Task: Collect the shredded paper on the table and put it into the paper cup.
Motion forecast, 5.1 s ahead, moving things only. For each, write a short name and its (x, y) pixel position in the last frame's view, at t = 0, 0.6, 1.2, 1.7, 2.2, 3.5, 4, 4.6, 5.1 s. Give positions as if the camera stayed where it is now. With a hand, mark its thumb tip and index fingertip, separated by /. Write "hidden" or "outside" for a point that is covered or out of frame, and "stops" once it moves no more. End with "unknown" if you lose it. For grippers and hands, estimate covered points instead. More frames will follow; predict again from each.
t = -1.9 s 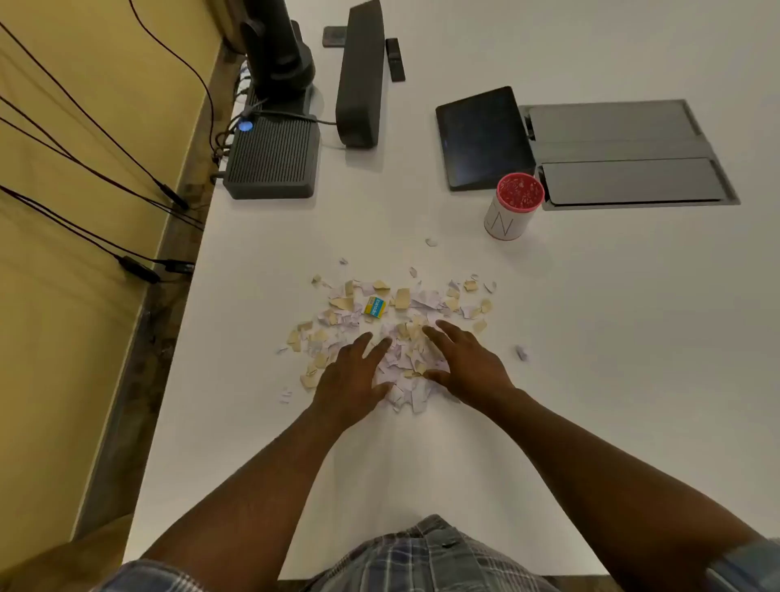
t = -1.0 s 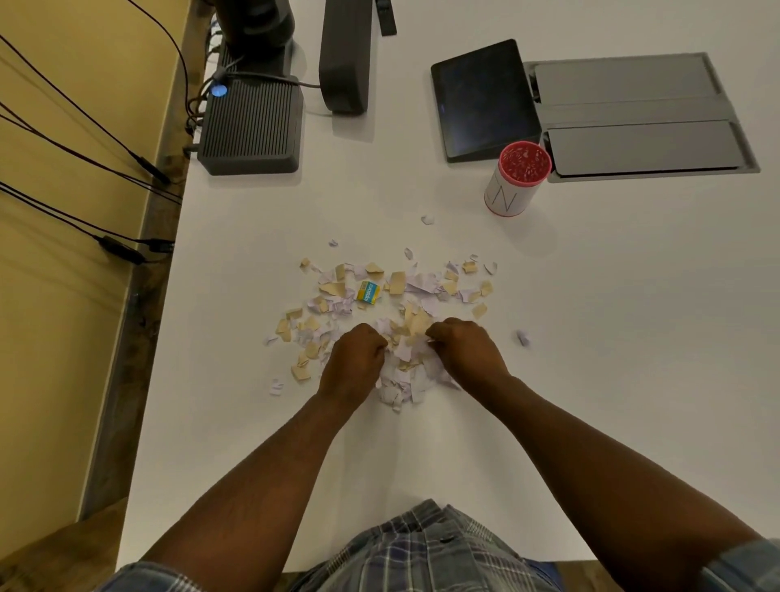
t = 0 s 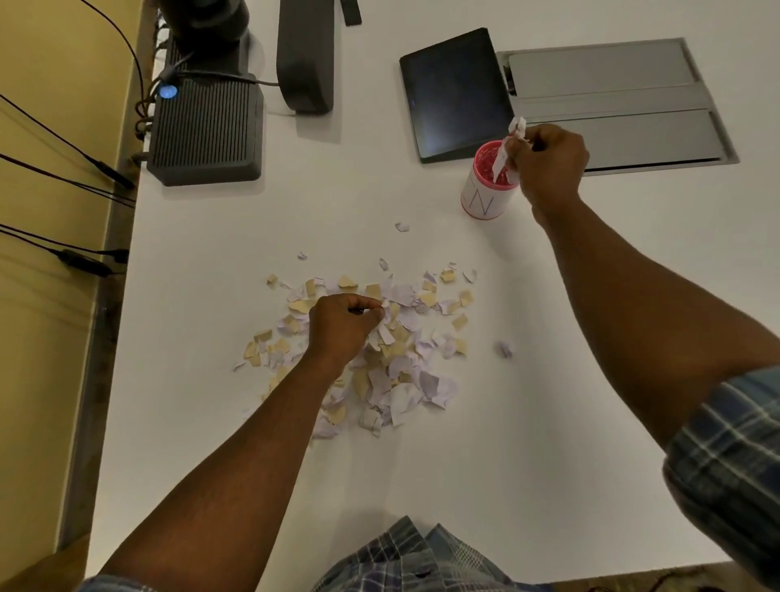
shredded paper scraps: (388, 336) (389, 337) (465, 212) (510, 161) (399, 357) (404, 358) (404, 353) (429, 271) (516, 144)
left hand: (382, 308)/(380, 306) (387, 301)/(386, 299) (469, 189)/(462, 186) (525, 128)/(513, 132) (506, 162)/(509, 168) (379, 355)/(390, 346) (386, 339)/(396, 332) (427, 260)/(433, 248) (521, 130)/(521, 120)
right hand: (510, 131)/(514, 138) (494, 158)/(504, 143) (476, 284)/(474, 284) (431, 337)/(446, 308) (401, 358)/(421, 303) (472, 284)/(473, 279) (524, 136)/(522, 155) (489, 215)/(500, 207) (421, 350)/(444, 319)

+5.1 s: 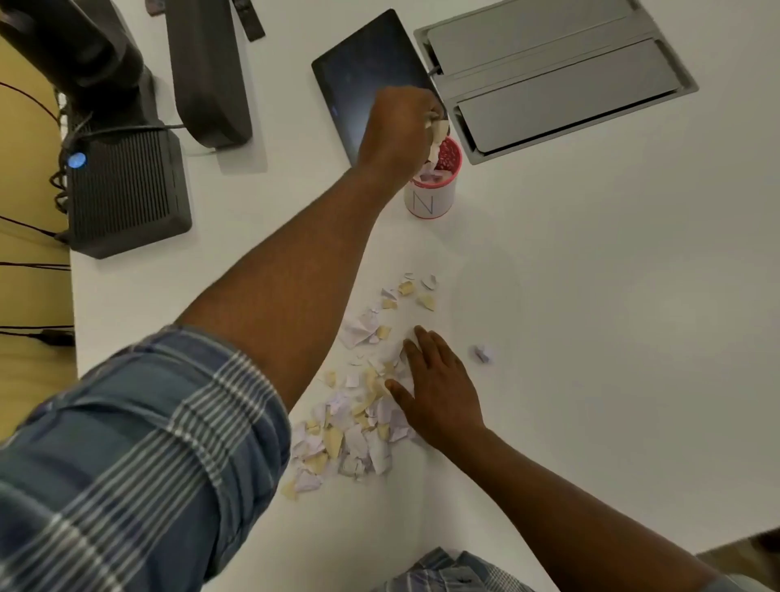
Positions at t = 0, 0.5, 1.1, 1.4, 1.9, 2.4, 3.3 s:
shredded paper scraps: (435, 137) (363, 407) (358, 404) (345, 416) (351, 416) (352, 415) (339, 387)
left hand: (434, 120)/(433, 109) (447, 144)/(439, 136) (331, 391)/(324, 370) (335, 474)/(276, 415) (355, 445)/(341, 409) (324, 409)/(326, 402) (316, 373)/(315, 362)
right hand: (388, 378)/(409, 336) (391, 374)/(410, 332) (402, 450)/(430, 360) (392, 453)/(415, 364) (374, 426)/(363, 399) (397, 392)/(393, 394) (412, 148)/(431, 146)

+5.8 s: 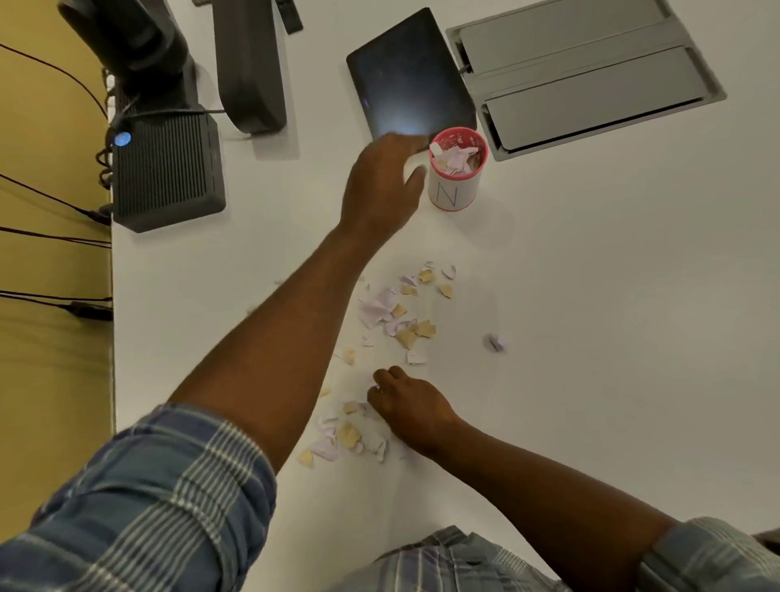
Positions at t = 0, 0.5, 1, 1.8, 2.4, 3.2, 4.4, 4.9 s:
shredded paper scraps: (372, 391) (381, 413) (386, 416) (366, 375) (353, 375) (353, 377) (402, 326) (374, 337)
left hand: (425, 165)/(419, 140) (371, 425)/(344, 382) (379, 444)/(370, 408) (364, 384)/(364, 373) (352, 399)/(356, 390) (351, 390)/(353, 379) (459, 123)/(454, 122) unknown
right hand: (387, 401)/(381, 394) (424, 395)/(417, 391) (412, 444)/(396, 412) (437, 305)/(438, 304) (449, 140)/(460, 127) (448, 161)/(454, 141) (404, 346)/(434, 286) (388, 346)/(377, 305)

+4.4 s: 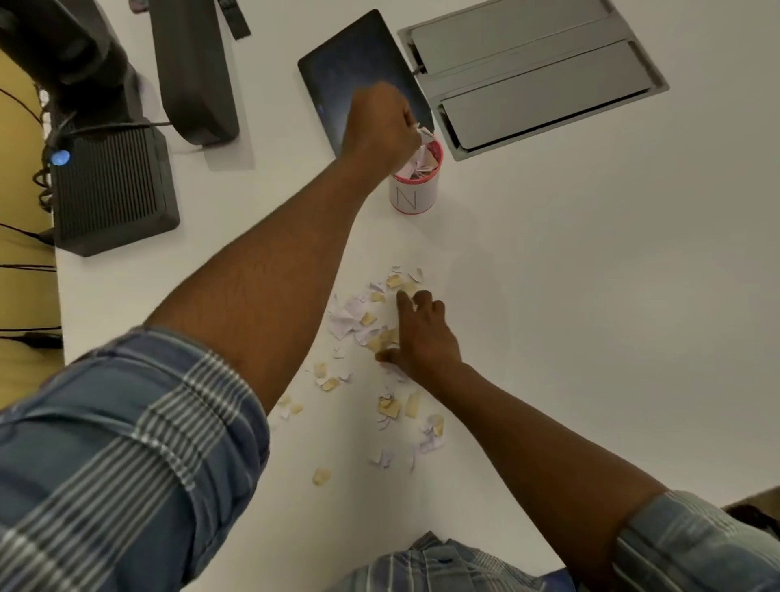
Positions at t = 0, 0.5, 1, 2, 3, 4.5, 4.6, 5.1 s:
shredded paper scraps: (372, 336) (345, 348) (355, 368) (327, 377) (313, 392) (316, 384) stops
right hand: (377, 355)/(403, 291) (361, 356)/(346, 315) (372, 362)/(372, 361) (404, 337)/(418, 308) (415, 321)/(411, 315) (407, 154)/(411, 153) (408, 160)/(416, 148) (391, 270)/(395, 257)

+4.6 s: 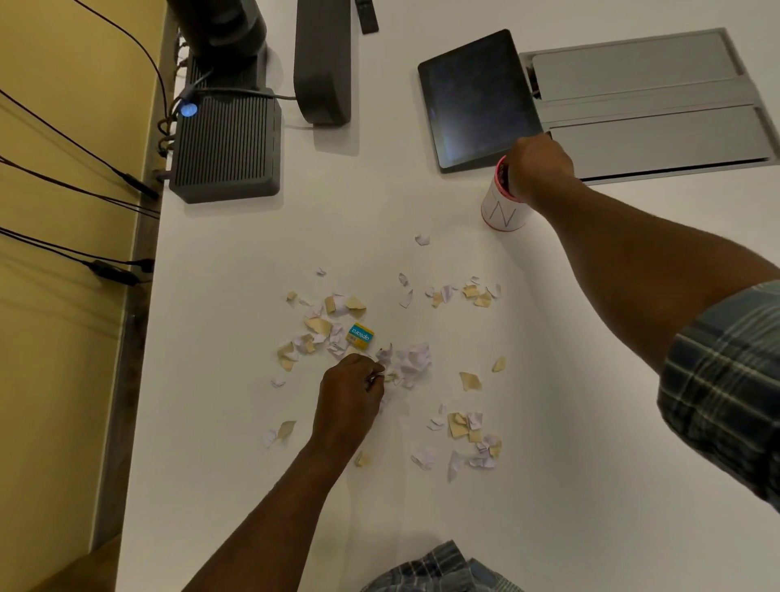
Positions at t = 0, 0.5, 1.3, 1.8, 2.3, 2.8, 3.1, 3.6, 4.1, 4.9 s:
shredded paper scraps: (385, 369) (388, 371) (463, 224) (547, 154) (460, 436) (487, 402) (496, 342) (398, 367) (390, 369) (381, 368)
small blue and yellow wrapper: (360, 336) (360, 336) (360, 336) (360, 336) (360, 336) (360, 336) (364, 335) (372, 335) (383, 347) (383, 347)
left hand: (380, 377)/(382, 371) (388, 376)/(386, 368) (469, 230)/(460, 233) (541, 156)/(530, 144) (530, 188)/(531, 167) (435, 233)/(450, 225) (373, 320)/(368, 296) (377, 353)/(364, 317) (369, 351)/(368, 327) (345, 376)/(321, 339)
right hand: (516, 178)/(525, 168) (483, 279)/(488, 267) (445, 460)/(439, 437) (462, 470)/(459, 469) (481, 446)/(466, 443) (491, 389)/(482, 389) (499, 333)/(494, 327) (540, 171)/(542, 174) (511, 179)/(531, 159) (457, 369)/(494, 325)

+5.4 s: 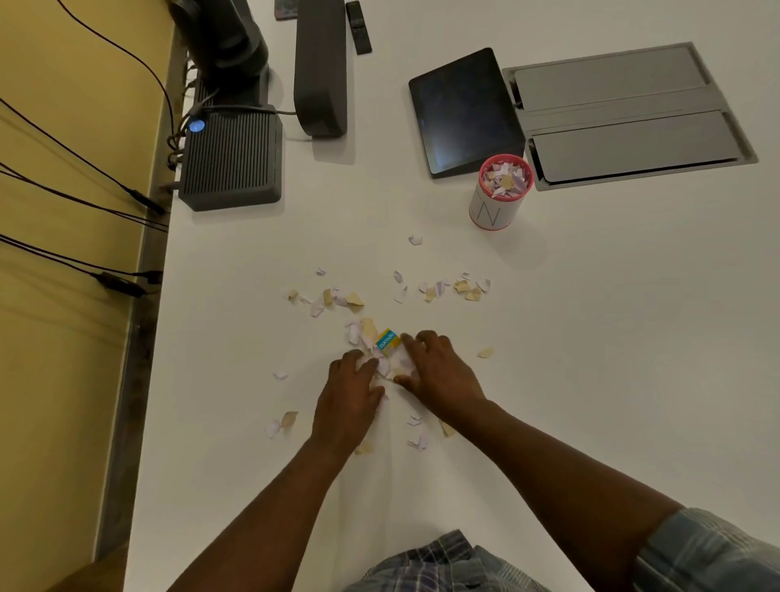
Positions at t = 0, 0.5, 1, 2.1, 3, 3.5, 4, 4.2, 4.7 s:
shredded paper scraps: (384, 360) (378, 365) (393, 371) (399, 313) (395, 304) (395, 304) (443, 231) (484, 187) (408, 385)
small blue and yellow wrapper: (388, 342) (389, 342) (440, 343) hidden hidden hidden (501, 174) (501, 174) hidden
left hand: (380, 387)/(372, 357) (376, 382)/(380, 378) (384, 377)/(382, 372) (420, 298)/(421, 294) (424, 286)/(425, 282) (426, 286)/(427, 282) (474, 219)/(473, 214) (504, 181)/(500, 175) (520, 189)/(513, 168)
right hand: (395, 376)/(406, 332) (395, 372)/(382, 339) (446, 343)/(438, 333) (494, 186)/(505, 180) (507, 185)/(504, 169) (504, 195)/(502, 178) (525, 155)/(524, 158) (516, 233)/(515, 224) (462, 319)/(481, 285)

